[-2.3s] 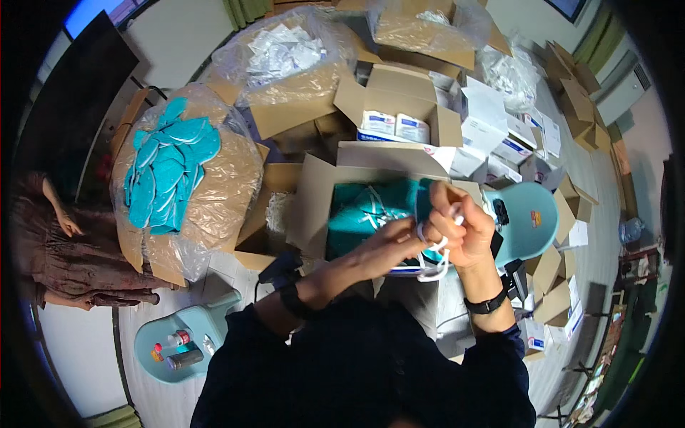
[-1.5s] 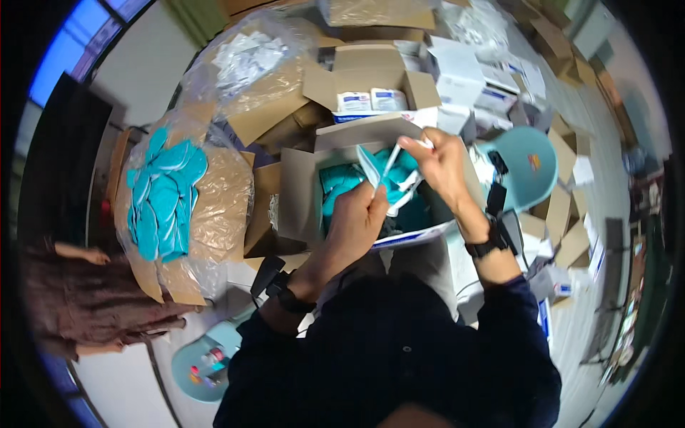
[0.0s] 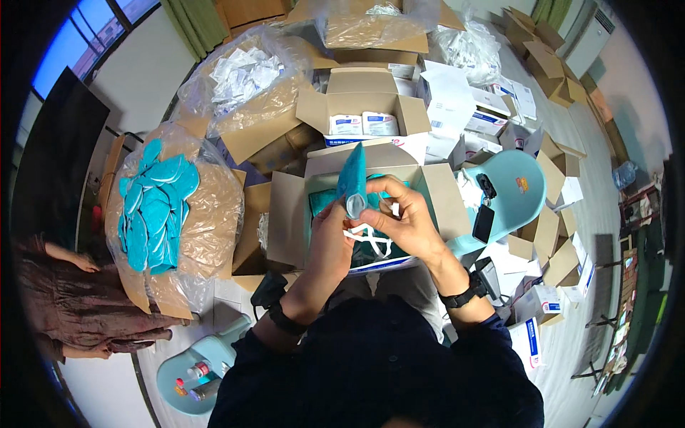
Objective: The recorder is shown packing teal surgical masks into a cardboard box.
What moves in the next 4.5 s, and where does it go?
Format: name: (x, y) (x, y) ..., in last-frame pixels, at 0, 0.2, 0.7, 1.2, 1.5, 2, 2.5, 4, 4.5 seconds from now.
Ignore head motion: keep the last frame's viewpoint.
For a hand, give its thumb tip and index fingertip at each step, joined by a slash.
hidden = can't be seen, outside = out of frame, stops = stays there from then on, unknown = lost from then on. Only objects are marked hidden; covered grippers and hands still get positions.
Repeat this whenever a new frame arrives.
teal face mask: (353, 180) (369, 184) (387, 189) (358, 173) (355, 180) (368, 189) (364, 177) (353, 146) (233, 135)
white mask straps: (369, 238) (374, 240) (393, 237) (415, 207) (387, 226) (397, 262) (381, 253) (367, 204) (379, 225)
left hand: (343, 195)/(354, 195) (363, 204)/(368, 213) (392, 221)/(373, 203) (342, 189)/(335, 195) (348, 190)/(341, 193) (356, 200)/(346, 203) (318, 185)/(322, 188) (325, 136)/(334, 132) (219, 150)/(217, 161)
right hand: (363, 214)/(366, 197) (380, 202)/(383, 212) (399, 192)/(398, 212) (410, 197)/(414, 185) (382, 215)/(382, 213) (398, 204)/(401, 213) (374, 185)/(376, 174) (360, 152)/(356, 151) (359, 179)/(367, 199)

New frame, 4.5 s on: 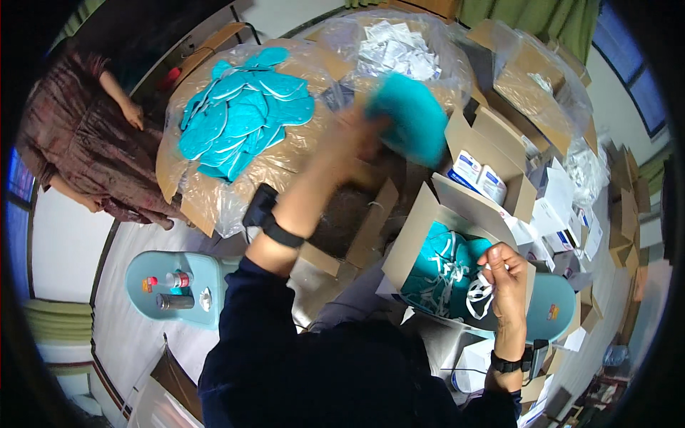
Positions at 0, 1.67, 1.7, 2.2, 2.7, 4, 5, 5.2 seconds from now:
teal face mask: hidden (481, 250) (488, 249) (538, 281) (543, 285) (522, 286) (495, 276) (523, 277)
left hand: (383, 120)/(372, 128) (422, 208)/(424, 187) (435, 217)/(439, 198) (513, 273)/(513, 265) (478, 246)/(488, 245) (526, 277)/(508, 295) (471, 280)/(480, 281) (454, 268)/(465, 256)
right hand: (493, 247)/(483, 264) (492, 245)/(494, 238) (500, 242)/(504, 236) (558, 252)/(558, 246) (550, 250)/(549, 245) (553, 264)/(538, 275) (564, 267)/(547, 269) (582, 267)/(567, 279)

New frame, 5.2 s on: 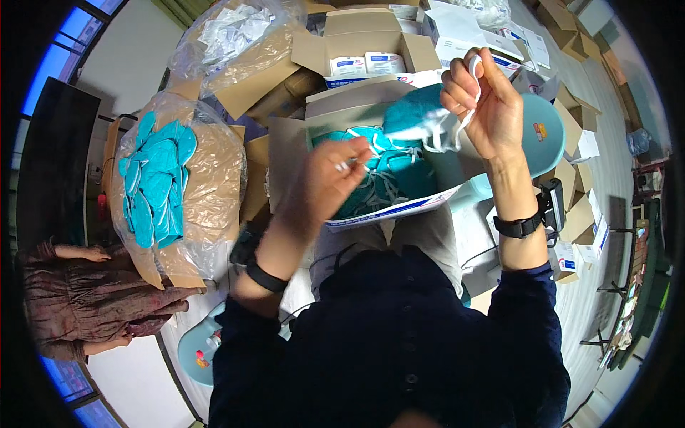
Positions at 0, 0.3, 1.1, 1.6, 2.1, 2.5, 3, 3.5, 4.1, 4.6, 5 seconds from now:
teal face mask: (417, 114) (434, 158) (471, 150) (463, 143) (454, 126) (430, 138) (401, 165) (408, 169) (432, 129) (424, 132) (416, 135)
teal face mask: hidden hidden (392, 82) (419, 71) (410, 57) (377, 78) (361, 117) (372, 143) (380, 111) (427, 115) (366, 78)
left hand: (357, 160)/(362, 142) (367, 123)/(361, 121) (352, 103)/(349, 97) (384, 89)/(381, 103) (383, 127)/(381, 128) (294, 96)/(315, 98) (345, 90)/(361, 105) (367, 107)/(374, 135) (365, 160)/(379, 182) (371, 154)/(392, 169) (245, 158)/(253, 152)
right hand: (485, 53)/(475, 78) (434, 85)/(444, 108) (439, 113)/(441, 71) (446, 72)/(450, 66) (425, 49)/(426, 51) (408, 59)/(413, 43) (360, 115)/(344, 77) (399, 88)/(393, 95) (432, 33)/(435, 35) (459, 25)/(453, 28) (442, 29)/(435, 46)

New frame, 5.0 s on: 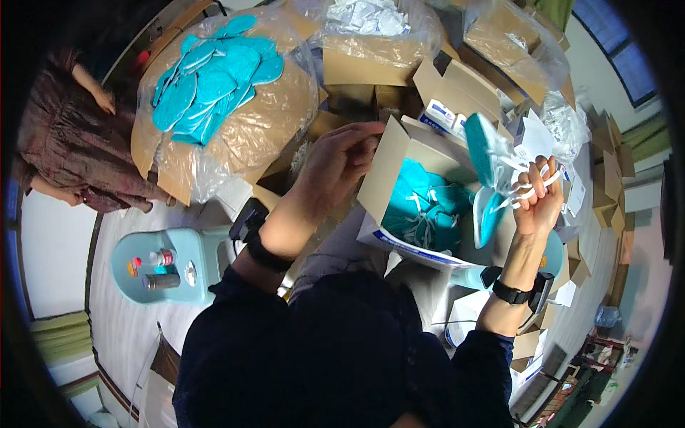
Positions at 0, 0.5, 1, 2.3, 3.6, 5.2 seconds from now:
teal face mask: (488, 214) (453, 224) (483, 211) (477, 229) (476, 234) (476, 225)
teal face mask: (484, 150) (475, 193) (475, 169) (487, 169) (498, 140) (487, 175)
left hand: (362, 134)/(372, 134) (364, 125)/(369, 131) (430, 83)/(423, 76) (484, 186)/(484, 167) (489, 173)/(483, 162) (472, 187)/(468, 178)
right hand: (554, 161)/(544, 169) (515, 188)/(499, 192) (533, 169)/(519, 184) (499, 181)/(500, 179) (494, 186)/(494, 189) (494, 181)/(498, 185)

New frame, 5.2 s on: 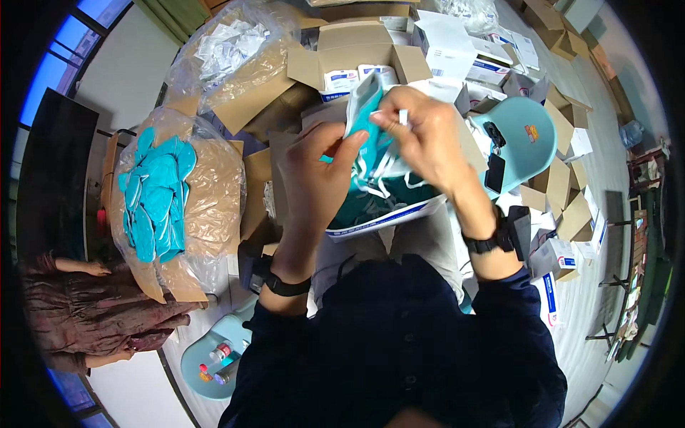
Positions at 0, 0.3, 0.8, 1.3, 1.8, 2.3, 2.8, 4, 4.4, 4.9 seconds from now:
teal face mask: (394, 167) (411, 169) (367, 189) (361, 182) (401, 166) (421, 176) (397, 131) (409, 130) (394, 139) (394, 122)
teal face mask: (366, 116) (338, 82) (343, 88) (313, 81) (281, 79) (366, 204) (360, 188) (382, 186) (359, 191) (363, 197)
left hand: (361, 138)/(350, 134) (337, 113)/(329, 110) (349, 120)/(339, 117) (297, 96)/(289, 91) (247, 98)/(253, 93) (400, 159)/(396, 145) (363, 134)/(361, 136) (369, 129)/(365, 132) (365, 133)/(360, 128) (371, 141)/(368, 135)
right hand: (377, 115)/(388, 113) (399, 96)/(391, 115) (362, 124)/(361, 141) (359, 125)/(364, 150) (442, 87)/(432, 110) (421, 94)/(419, 124) (501, 66)/(482, 74) (417, 172)/(429, 167) (420, 127)/(425, 121) (402, 148)/(399, 138)

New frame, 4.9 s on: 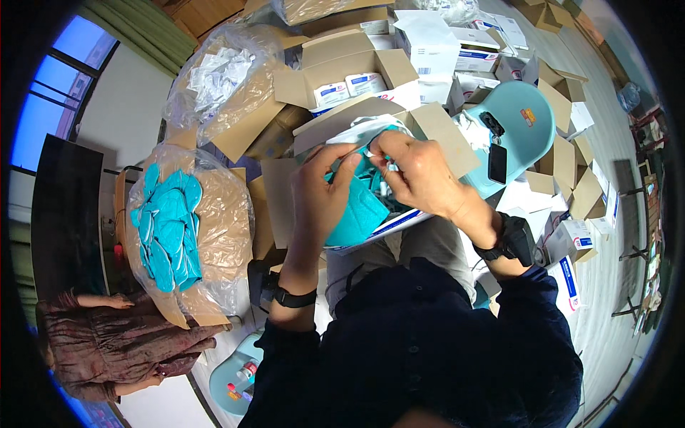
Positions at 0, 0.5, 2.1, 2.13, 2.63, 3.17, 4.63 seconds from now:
teal face mask: (375, 137) (410, 186) (356, 138) (353, 134) (307, 121) (291, 161) hidden
teal face mask: (355, 214) (320, 162) (348, 213) (350, 215) (316, 203) (313, 211) hidden
left hand: (356, 159)/(352, 153) (289, 133)/(291, 143) (352, 147)/(340, 136) (351, 146)/(341, 137) (279, 138)/(290, 141) (225, 147)/(277, 141) (315, 131)/(318, 124)
right hand: (385, 162)/(381, 153) (401, 160)/(401, 163) (365, 140)/(369, 137) (365, 141)/(368, 138) (380, 143)/(383, 138) (326, 205)/(326, 183) (347, 188)/(353, 175)

